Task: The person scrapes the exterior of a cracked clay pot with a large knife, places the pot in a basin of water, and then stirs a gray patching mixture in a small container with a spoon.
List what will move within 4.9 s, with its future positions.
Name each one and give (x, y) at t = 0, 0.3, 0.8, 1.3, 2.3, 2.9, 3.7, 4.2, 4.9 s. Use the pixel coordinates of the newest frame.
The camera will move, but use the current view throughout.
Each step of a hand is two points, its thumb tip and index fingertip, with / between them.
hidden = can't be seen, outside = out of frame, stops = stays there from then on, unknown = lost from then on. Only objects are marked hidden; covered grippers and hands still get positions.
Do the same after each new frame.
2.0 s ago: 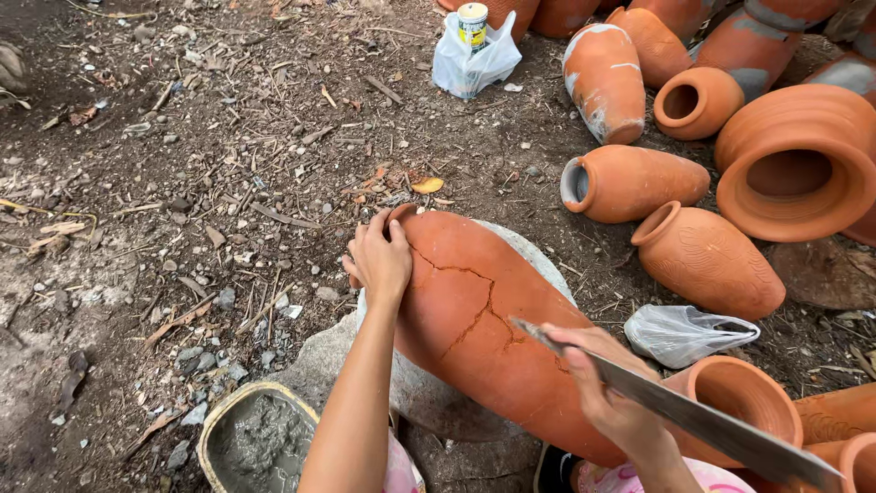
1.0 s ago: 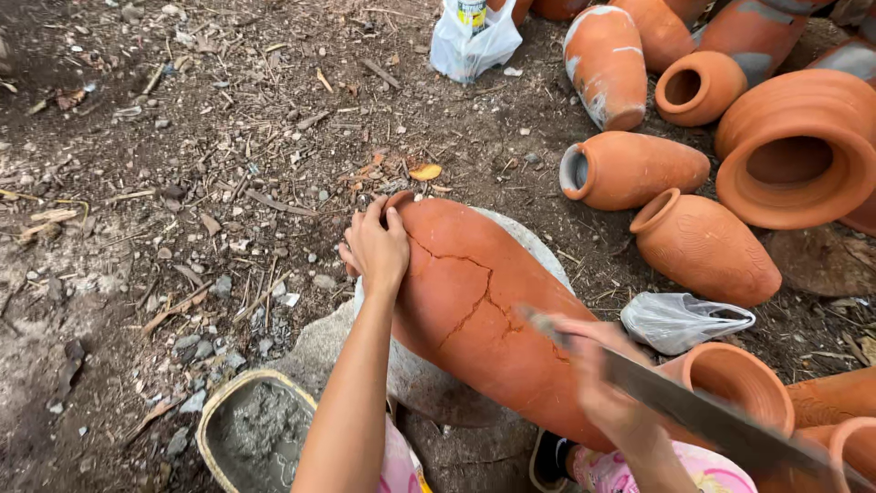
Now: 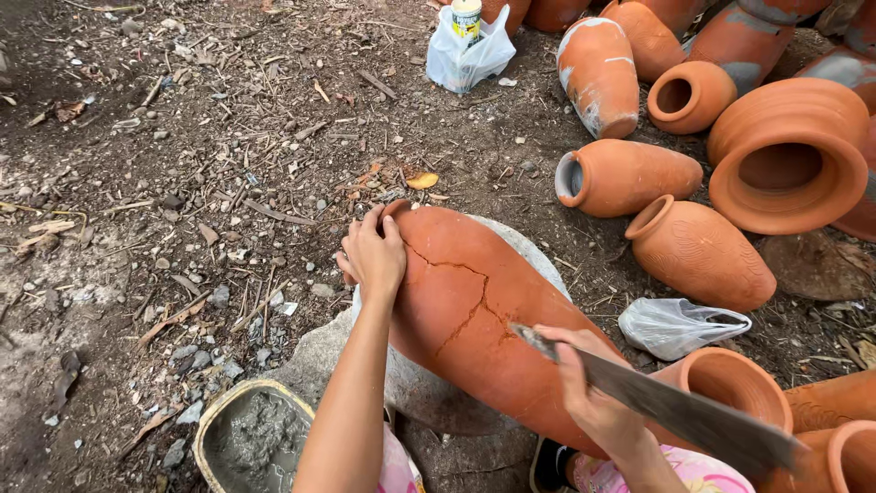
large cracked clay pot: (498, 330) (498, 328) (497, 328) (494, 323) (504, 339) (509, 334) (507, 334) (496, 352) (500, 302)
large metal knife: (662, 403) (667, 400) (638, 383) (649, 388) (659, 460) (655, 470) (773, 403) (640, 291) (647, 316)
left hand: (388, 219)/(380, 208) (388, 218)/(380, 208) (388, 218)/(382, 208) (387, 217)/(379, 205) (391, 243)/(376, 270) (386, 256)/(375, 282) (385, 278)/(376, 300) (379, 273)/(391, 289) (378, 253)/(375, 259)
right hand: (566, 349)/(551, 330) (572, 349)/(558, 332) (551, 341)/(538, 324) (550, 335)/(535, 317) (582, 393)/(563, 380) (611, 408)/(595, 388) (686, 342)/(677, 327) (640, 308)/(642, 333) (646, 287)/(642, 317)

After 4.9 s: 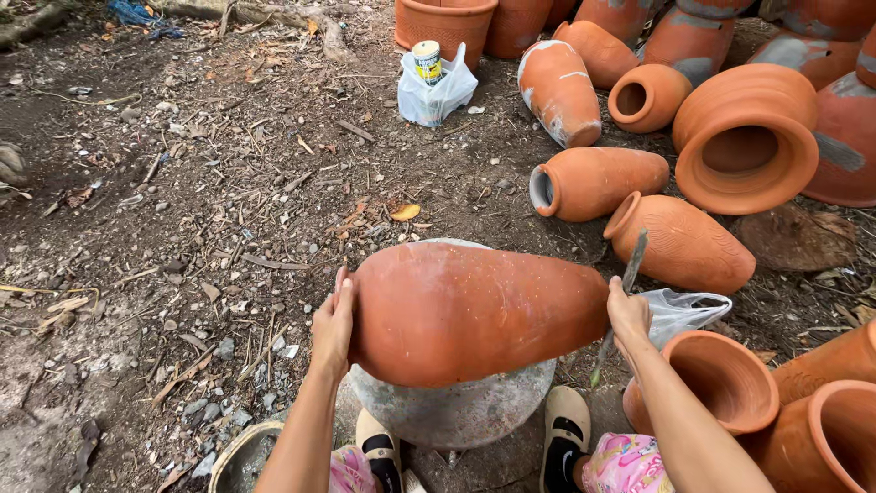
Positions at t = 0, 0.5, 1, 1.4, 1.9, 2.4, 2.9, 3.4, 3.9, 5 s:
large cracked clay pot: (474, 311) (469, 349) (474, 341) (474, 336) (476, 337) (475, 338) (458, 320) (465, 280) (460, 261) (473, 318)
large metal knife: (620, 304) (626, 308) (623, 286) (623, 284) (615, 286) (624, 284) (612, 285) (615, 262) (601, 260) (601, 270)
left hand: (346, 282)/(349, 288) (328, 290)/(352, 315) (345, 303)/(339, 313) (348, 301)/(348, 318) (347, 302)/(347, 318) (346, 303)/(345, 320) (324, 262)/(339, 287) (342, 244)/(337, 265) (334, 227)/(338, 260) (340, 268)/(330, 292)
right hand: (613, 277)/(617, 305) (610, 289)/(606, 306) (615, 285)/(615, 308) (612, 280)/(616, 300) (604, 284)/(609, 298) (612, 281)/(618, 300) (598, 277)/(599, 293) (601, 259)/(602, 269) (589, 262)/(589, 267) (596, 276)/(602, 290)

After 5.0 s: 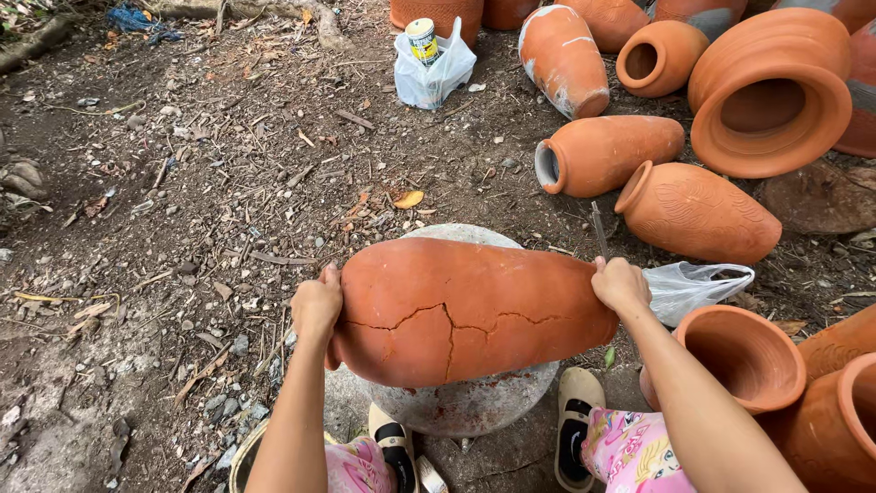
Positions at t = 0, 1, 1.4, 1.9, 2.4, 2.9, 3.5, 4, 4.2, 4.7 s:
large metal knife: (605, 253) (547, 401) (545, 396) (531, 399) (523, 398) (523, 392) (506, 399) (529, 389) (559, 395) (537, 383)
right hand: (599, 260)/(608, 274) (509, 363)/(501, 345) (475, 347)/(477, 336) (465, 350)/(466, 340) (488, 361)/(477, 343) (502, 350)/(488, 331) (472, 363)/(465, 333) (510, 352)/(494, 331) (486, 343)/(477, 330) (472, 344)/(470, 337)

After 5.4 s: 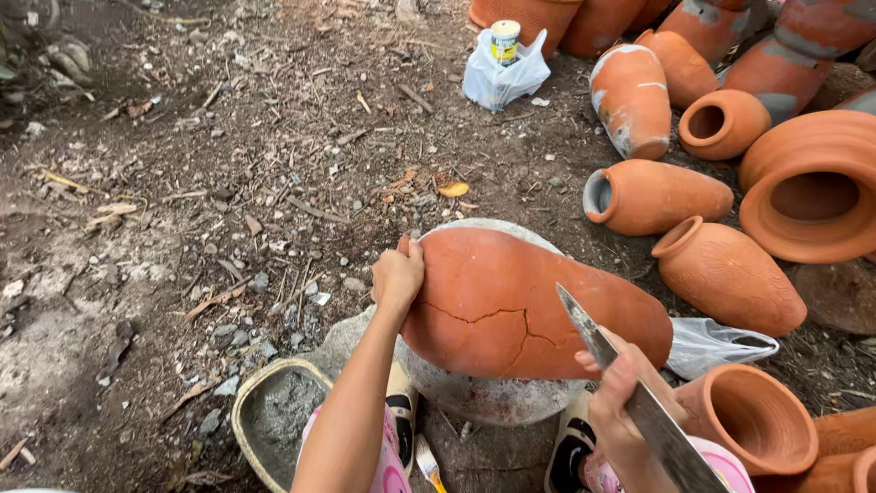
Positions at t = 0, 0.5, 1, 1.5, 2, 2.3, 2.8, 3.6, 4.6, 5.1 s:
large cracked clay pot: (531, 305) (532, 305) (530, 305) (528, 305) (531, 306) (528, 306) (530, 308) (541, 317) (533, 326) (543, 327)
large metal knife: (639, 398) (644, 403) (644, 429) (669, 432) (646, 427) (636, 423) (652, 445) (702, 452) (759, 490) (721, 448)
left hand: (414, 241)/(405, 262) (415, 240)/(406, 263) (415, 239)/(405, 263) (413, 241)/(403, 260) (414, 241)/(405, 262) (413, 244)/(406, 259) (414, 245)/(403, 266) (420, 264)/(411, 286) (424, 292)/(411, 298) (432, 287)/(410, 275)
right hand: (622, 357)/(595, 333) (586, 342)/(568, 348) (594, 370)/(588, 355) (662, 395)/(646, 380) (580, 367)/(566, 360) (570, 365)/(561, 356) (583, 385)/(584, 365) (633, 386)/(629, 380) (645, 399)/(633, 394) (606, 394)/(588, 380)

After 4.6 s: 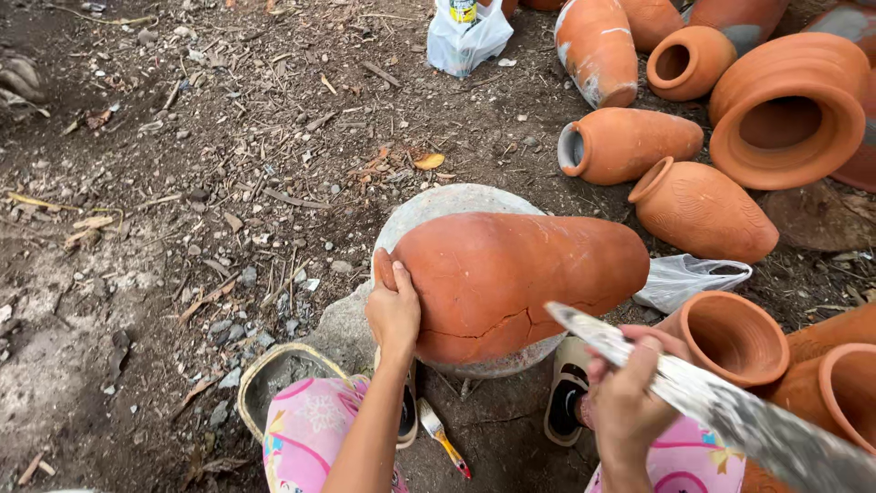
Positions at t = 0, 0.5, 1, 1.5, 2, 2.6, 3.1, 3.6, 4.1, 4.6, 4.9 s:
large cracked clay pot: (509, 283) (514, 285) (508, 288) (502, 288) (525, 288) (531, 306) (542, 282) (533, 289) (405, 328) outside outside
large metal knife: (712, 400) (675, 367) (599, 370) (781, 396) (570, 422) hidden hidden hidden hidden hidden hidden
left hand: (401, 262)/(391, 270) (408, 256)/(387, 248) (404, 257)/(405, 269) (382, 245)/(370, 254) (392, 249)/(380, 270) (393, 268)/(371, 266) (426, 269)/(403, 252) (397, 266)/(387, 267) (189, 394)/(242, 375) outside outside
right hand: (610, 334)/(599, 331) (572, 333)/(556, 322) (506, 340)/(496, 330) (709, 317)/(692, 313) (562, 405)/(544, 409) (517, 374)/(508, 382) (510, 313)/(503, 321) (590, 256)/(574, 259) (566, 221)/(542, 217) (314, 267)/(295, 260) (179, 394)/(165, 390)

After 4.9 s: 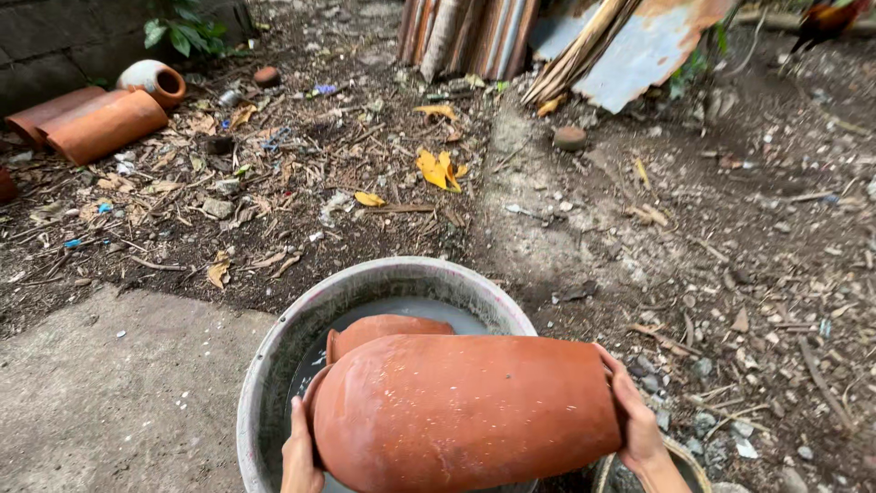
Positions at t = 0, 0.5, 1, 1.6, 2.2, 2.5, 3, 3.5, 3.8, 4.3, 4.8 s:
large cracked clay pot: (463, 411) (384, 388) (381, 396) (384, 405) (375, 398) (372, 405) (373, 402) (376, 382) stops
left hand: (295, 401)/(322, 402) (243, 423)/(264, 410) (254, 447)/(259, 451) (247, 429)/(258, 429) (253, 393)/(256, 423) (250, 398)/(257, 428) (254, 408)/(263, 434) outside (455, 460)/(452, 458) (450, 426)/(448, 432) (463, 437)/(454, 443)
right hand: (619, 372)/(594, 348) (490, 306)/(479, 304) (475, 302)/(465, 305) (469, 315)/(464, 318) (475, 324)/(478, 322) (467, 329)/(476, 322) (439, 359)/(457, 327) outside outside outside outside

